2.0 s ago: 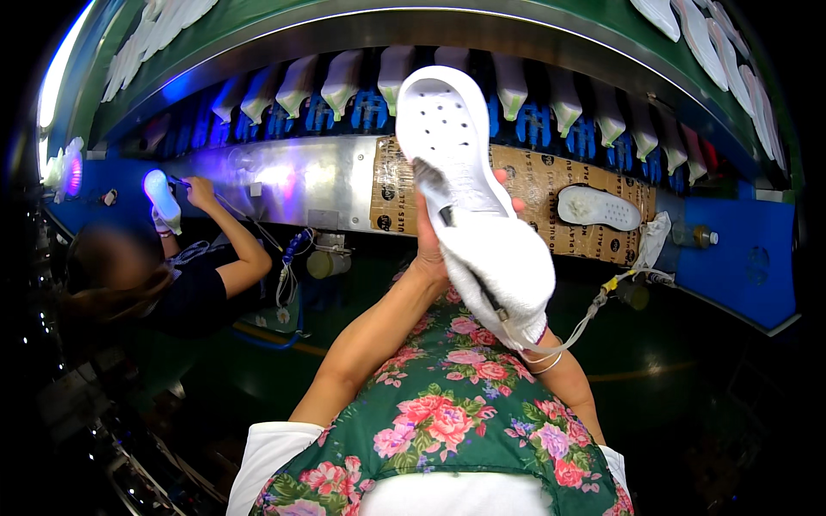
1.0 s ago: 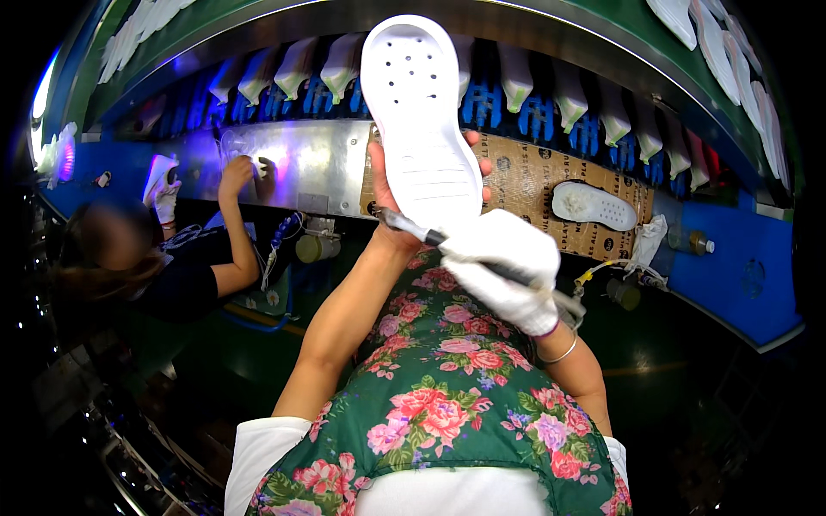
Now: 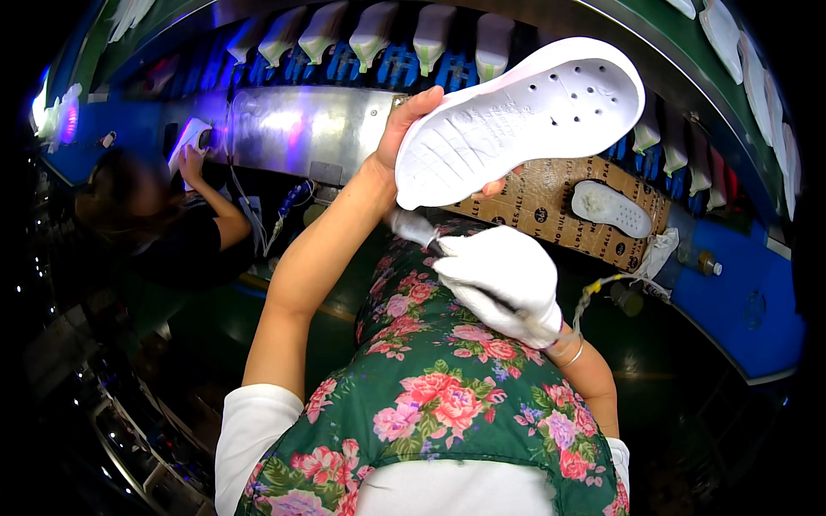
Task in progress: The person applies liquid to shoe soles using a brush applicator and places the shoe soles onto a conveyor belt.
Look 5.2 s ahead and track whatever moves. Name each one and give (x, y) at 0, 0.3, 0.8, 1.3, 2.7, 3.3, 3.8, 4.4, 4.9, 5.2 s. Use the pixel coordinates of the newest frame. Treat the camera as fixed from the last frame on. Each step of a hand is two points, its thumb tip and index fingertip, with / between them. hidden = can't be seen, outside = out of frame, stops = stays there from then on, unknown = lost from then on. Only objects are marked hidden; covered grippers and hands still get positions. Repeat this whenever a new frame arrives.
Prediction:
black-handled brush applicator: (452, 255) (458, 249) (463, 229) (502, 154) (514, 198) (549, 180) (478, 222) (491, 167) (457, 200) (445, 215)
white perforated shoe sole: (519, 123) (519, 132) (498, 104) (460, 141) outside outside outside outside hidden hidden
white perforated shoe sole: hidden hidden hidden hidden outside (284, 120) (447, 231) (452, 186) (444, 186) (425, 173)
left hand: (429, 83)/(515, 107) (438, 84)/(519, 111) (395, 69)/(500, 87) (399, 131)/(466, 127) outside (211, 99)/(217, 84) (394, 194)/(468, 207) (394, 163)/(483, 151) (382, 158)/(470, 156) (358, 149)/(439, 125)
right hand: (454, 280)/(445, 263) (458, 275)/(444, 261) (462, 245)/(462, 226) (500, 174)/(499, 156) (523, 200)/(526, 185) (569, 192)/(572, 168) (473, 232)/(479, 213) (491, 187)/(489, 169) (464, 221)/(455, 209) (447, 242)/(436, 226)

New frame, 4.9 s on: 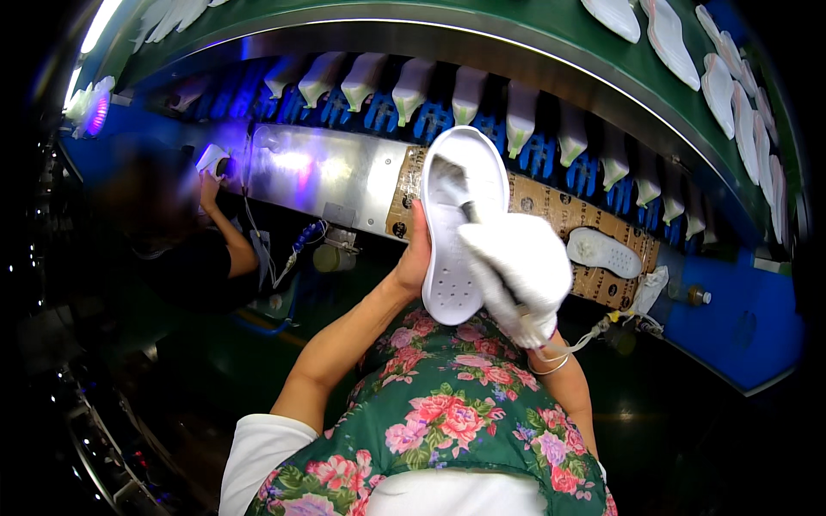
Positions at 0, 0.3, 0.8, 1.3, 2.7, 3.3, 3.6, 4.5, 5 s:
black-handled brush applicator: (476, 227) (465, 240) (433, 283) (439, 282) (452, 274) (447, 279) (493, 247) (495, 242) (493, 214)
white perforated shoe sole: (460, 224) (443, 214) (407, 187) (414, 174) (480, 222) (472, 212) (473, 194) (464, 205) (463, 200)
left hand: (409, 195)/(483, 200) (389, 185)/(457, 174) (354, 177)/(453, 203) (353, 161)/(446, 164) (508, 185)/(488, 209) (511, 182)/(487, 192) (486, 148)/(496, 176) (411, 186)/(468, 172) (414, 195)/(492, 181)
right hand: (480, 247)/(475, 233) (464, 265)/(458, 247) (444, 282)/(436, 273) (444, 298)/(434, 285) (453, 297)/(441, 280) (454, 295)/(443, 282) (496, 254)/(500, 238) (495, 251)/(498, 236) (495, 240)/(496, 222)

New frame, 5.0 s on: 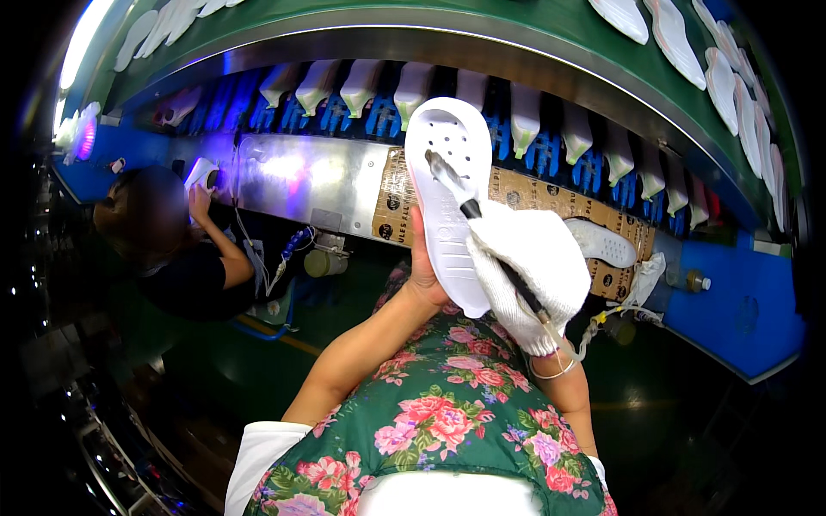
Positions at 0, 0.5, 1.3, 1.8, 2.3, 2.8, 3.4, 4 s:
black-handled brush applicator: (480, 224) (485, 218) (440, 254) (465, 245) (444, 287) (460, 277) (452, 269) (472, 238)
white perforated shoe sole: (450, 206) (455, 209) (432, 170) (427, 165) (452, 159) (498, 182) (478, 167) (451, 194)
left hand: (398, 204)/(480, 184) (411, 208)/(483, 194) (390, 177)/(472, 170) (368, 167)/(457, 157) (380, 157)/(476, 154) (413, 163)/(489, 165) (410, 154)/(484, 155) (401, 177)/(458, 180)
right hand: (483, 251)/(483, 233) (477, 245)/(479, 221) (449, 268)/(442, 251) (458, 271)/(453, 256) (448, 296)/(441, 285) (457, 302)/(450, 285) (447, 289)/(445, 273) (478, 247)/(476, 236)

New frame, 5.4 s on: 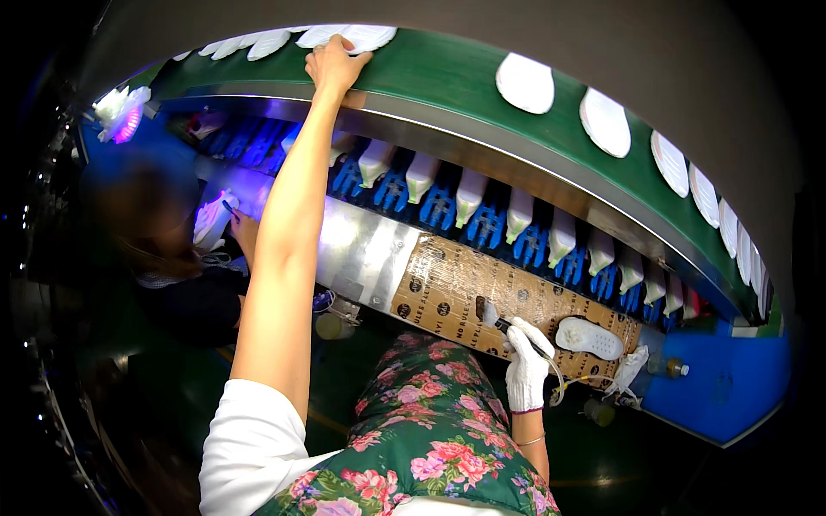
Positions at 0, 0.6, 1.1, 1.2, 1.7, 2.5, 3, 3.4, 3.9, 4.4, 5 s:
black-handled brush applicator: (514, 330) (524, 329) (485, 346) (491, 343) (488, 351) (465, 352) (446, 359) (441, 366) (458, 351) (452, 354) (466, 347)
white perforated shoe sole: (363, 39) (389, 306) (443, 347) (446, 332) (479, 333) (445, 294) (439, 273) (425, 259) (463, 265) (480, 293) (471, 312)
left hand: (378, 52)/(354, 37) (345, 230)/(356, 222) (404, 308)/(472, 338) (405, 298)/(478, 323) (449, 303)/(498, 304) (391, 269)/(469, 274) (385, 253)/(471, 274) (379, 234)/(459, 254) (419, 221)/(493, 258) (487, 249)/(499, 282) (514, 293)/(489, 292)
right hand: (513, 330)/(516, 320) (525, 338)/(527, 322) (484, 355)/(490, 341) (487, 353)/(495, 340) (491, 354)/(489, 346) (466, 363)/(466, 351) (451, 372)/(441, 364) (446, 377)/(441, 369) (448, 368)/(443, 359) (450, 376)/(440, 363) (460, 362)/(457, 351)

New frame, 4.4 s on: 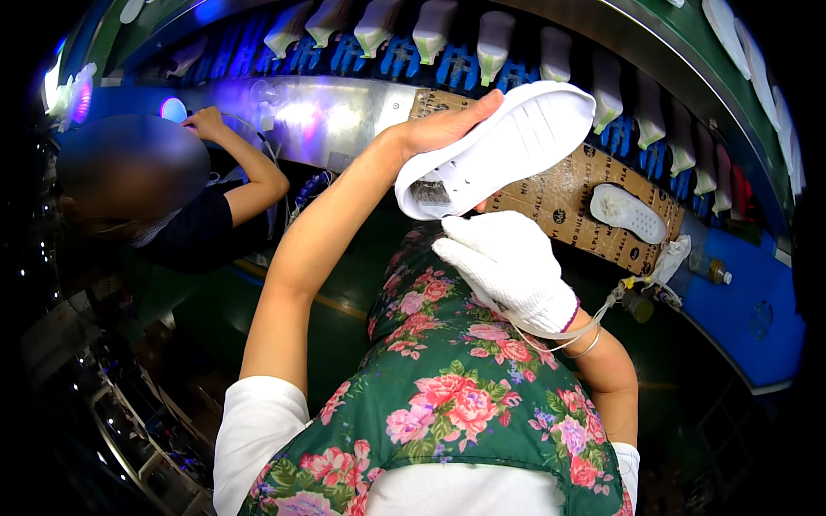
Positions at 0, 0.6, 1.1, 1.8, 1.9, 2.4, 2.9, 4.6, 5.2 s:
black-handled brush applicator: (462, 233) (480, 222) (494, 223) (521, 179) (507, 185) (519, 194) (507, 166) (490, 204) (449, 251)
white perforated shoe sole: (497, 151) (488, 177) (489, 161) (506, 163) (494, 160) (476, 150) (472, 155) (447, 98) (475, 96)
left hand: (497, 92)/(522, 139) (540, 149)/(511, 152) (531, 123)/(507, 140) (495, 158)/(519, 160) (486, 160)/(508, 160) (425, 164)/(485, 132) (422, 155)/(498, 133) (377, 106)/(481, 85) (380, 92)/(497, 93)
right hand: (463, 262)/(445, 247) (475, 243)/(468, 229) (496, 238)/(493, 217) (532, 184)/(532, 168) (525, 193)/(524, 178) (523, 204)/(527, 186) (506, 190)/(509, 168) (490, 219)/(488, 199) (458, 264)/(453, 247)

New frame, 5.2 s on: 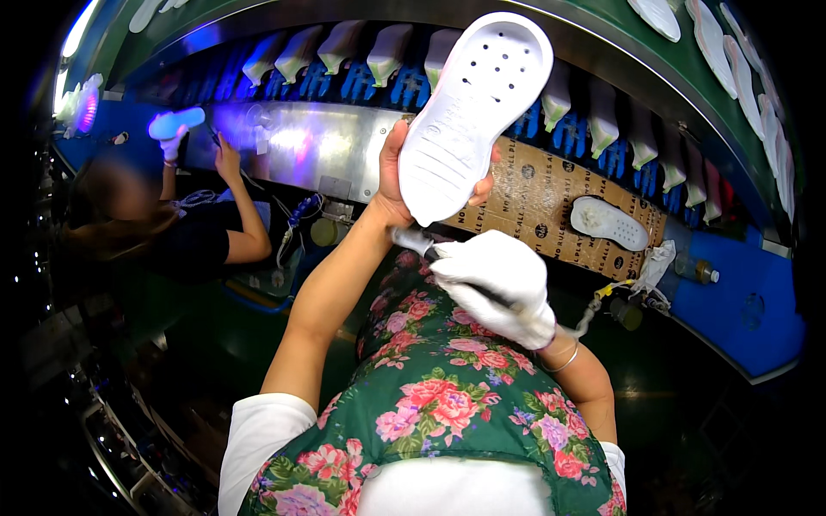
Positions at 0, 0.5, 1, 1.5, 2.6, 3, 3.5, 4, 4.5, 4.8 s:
black-handled brush applicator: (447, 262) (455, 257) (497, 216) (567, 135) (474, 242) (476, 218) (526, 229) (497, 218) (496, 209) (546, 186)
white perforated shoe sole: (470, 119) (496, 110) (504, 105) (491, 174) (514, 104) (496, 86) outside outside stops
white perforated shoe sole: hidden hidden hidden hidden hidden hidden hidden hidden outside (274, 106)
left hand: (383, 114)/(490, 116) (395, 105)/(499, 107) (413, 97)/(504, 106) (432, 152)/(500, 161) (396, 110)/(508, 104) (395, 95)/(498, 91) outside outside outside (189, 99)/(189, 81)
right hand: (455, 275)/(451, 258) (470, 261)/(474, 240) (491, 229)/(494, 209) (556, 145)/(558, 130) (472, 261)/(473, 244) (478, 235)/(481, 219) (536, 231)/(535, 212) (504, 217)/(503, 202) (506, 210)/(505, 194) (558, 192)/(558, 173)

